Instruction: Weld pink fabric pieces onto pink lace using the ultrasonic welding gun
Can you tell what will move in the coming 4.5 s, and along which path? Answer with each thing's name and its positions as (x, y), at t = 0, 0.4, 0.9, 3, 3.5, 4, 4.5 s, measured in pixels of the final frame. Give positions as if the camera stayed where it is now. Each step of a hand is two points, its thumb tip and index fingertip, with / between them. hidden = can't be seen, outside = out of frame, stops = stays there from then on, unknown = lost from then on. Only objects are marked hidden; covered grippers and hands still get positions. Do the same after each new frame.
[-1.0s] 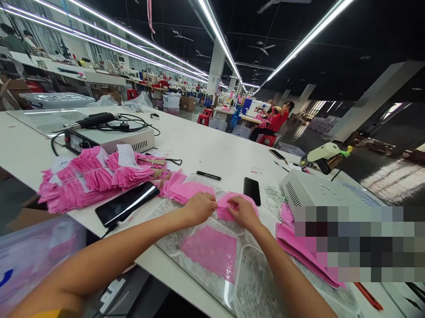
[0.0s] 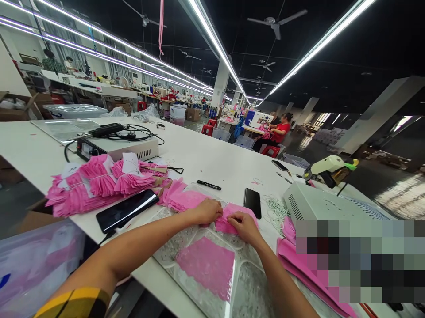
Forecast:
pink lace piece: (227, 217) (226, 218) (227, 219) (278, 296) stops
plain pink fabric piece: hidden hidden hidden (310, 264) (299, 259) (309, 261) (300, 252)
right hand: (225, 217)/(226, 212) (224, 216)/(226, 218) (227, 209)/(228, 208) (317, 282)/(304, 268) (306, 276)/(298, 274) (308, 275)/(299, 272) (303, 269)/(298, 267)

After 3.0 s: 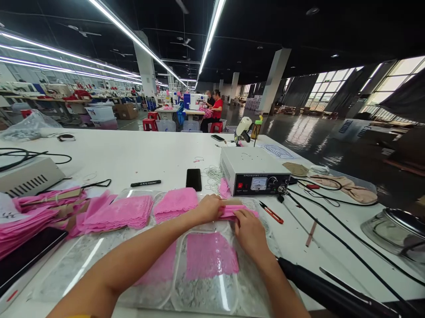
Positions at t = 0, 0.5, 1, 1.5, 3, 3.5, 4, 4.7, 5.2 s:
plain pink fabric piece: (234, 210) (230, 211) (234, 208) (229, 205) (228, 209) (214, 247) (208, 251) (211, 249) (211, 255)
right hand: (238, 220)/(232, 216) (234, 220)/(230, 222) (234, 219)/(230, 221) (232, 216)/(230, 217) (234, 217)/(231, 214) (222, 261)/(214, 261) (220, 263)/(214, 266) (219, 266)/(213, 270) (224, 270)/(217, 270)

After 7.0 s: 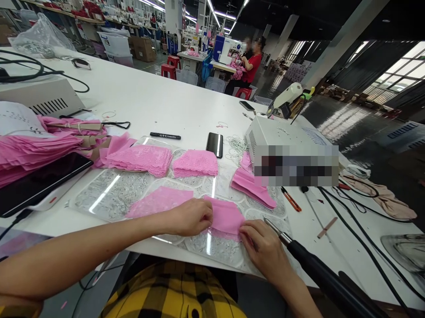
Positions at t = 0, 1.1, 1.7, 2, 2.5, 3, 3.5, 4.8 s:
left hand: (206, 223)/(206, 230) (212, 230)/(211, 230) (202, 233)/(203, 231) (203, 228)/(202, 231) (200, 223)/(203, 229) (203, 224)/(204, 228) (202, 229)/(204, 228) (201, 223)/(205, 227)
right hand: (244, 233)/(239, 232) (244, 226)/(247, 237) (233, 233)/(233, 239) (233, 232)/(232, 238) (218, 228)/(213, 231) (211, 227)/(210, 235) (211, 223)/(212, 234) (212, 227)/(214, 233)

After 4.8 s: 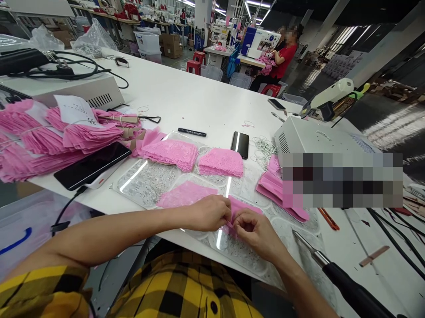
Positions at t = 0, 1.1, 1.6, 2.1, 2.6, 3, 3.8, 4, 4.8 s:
plain pink fabric piece: (242, 210) (239, 209) (238, 211) (242, 228) (242, 228) (242, 228) (242, 228) (242, 228) (254, 222)
plain pink fabric piece: hidden hidden hidden (245, 212) (203, 195) (199, 203) (193, 202) (193, 202) (193, 186)
left hand: (224, 221)/(227, 226) (227, 227)/(230, 226) (227, 219)/(230, 223) (224, 215)/(227, 222) (210, 174)/(211, 196) (194, 191)/(190, 195) (181, 192)/(187, 189) (177, 189)/(185, 182) (240, 226)/(256, 226)
right hand: (236, 227)/(238, 234) (232, 224)/(237, 233) (234, 224)/(236, 229) (269, 223)/(263, 222) (205, 192)/(195, 196) (216, 195)/(213, 197) (217, 190)/(214, 195) (214, 194)/(210, 194) (336, 298)/(330, 291)

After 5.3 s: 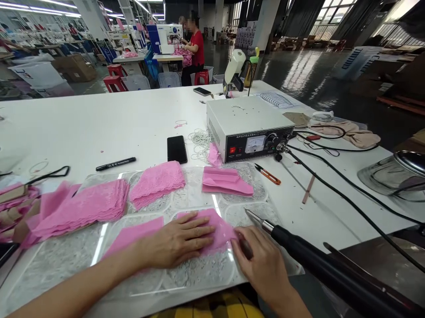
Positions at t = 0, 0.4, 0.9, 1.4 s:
black ultrasonic welding gun: (335, 270) (335, 270) (335, 270) (342, 278)
left hand: (200, 256)/(217, 241) (199, 255)/(216, 244) (209, 264)/(228, 250) (208, 270)/(228, 255)
right hand: (238, 237)/(235, 233) (240, 236)/(235, 237) (251, 246)/(245, 242) (300, 260)/(311, 244)

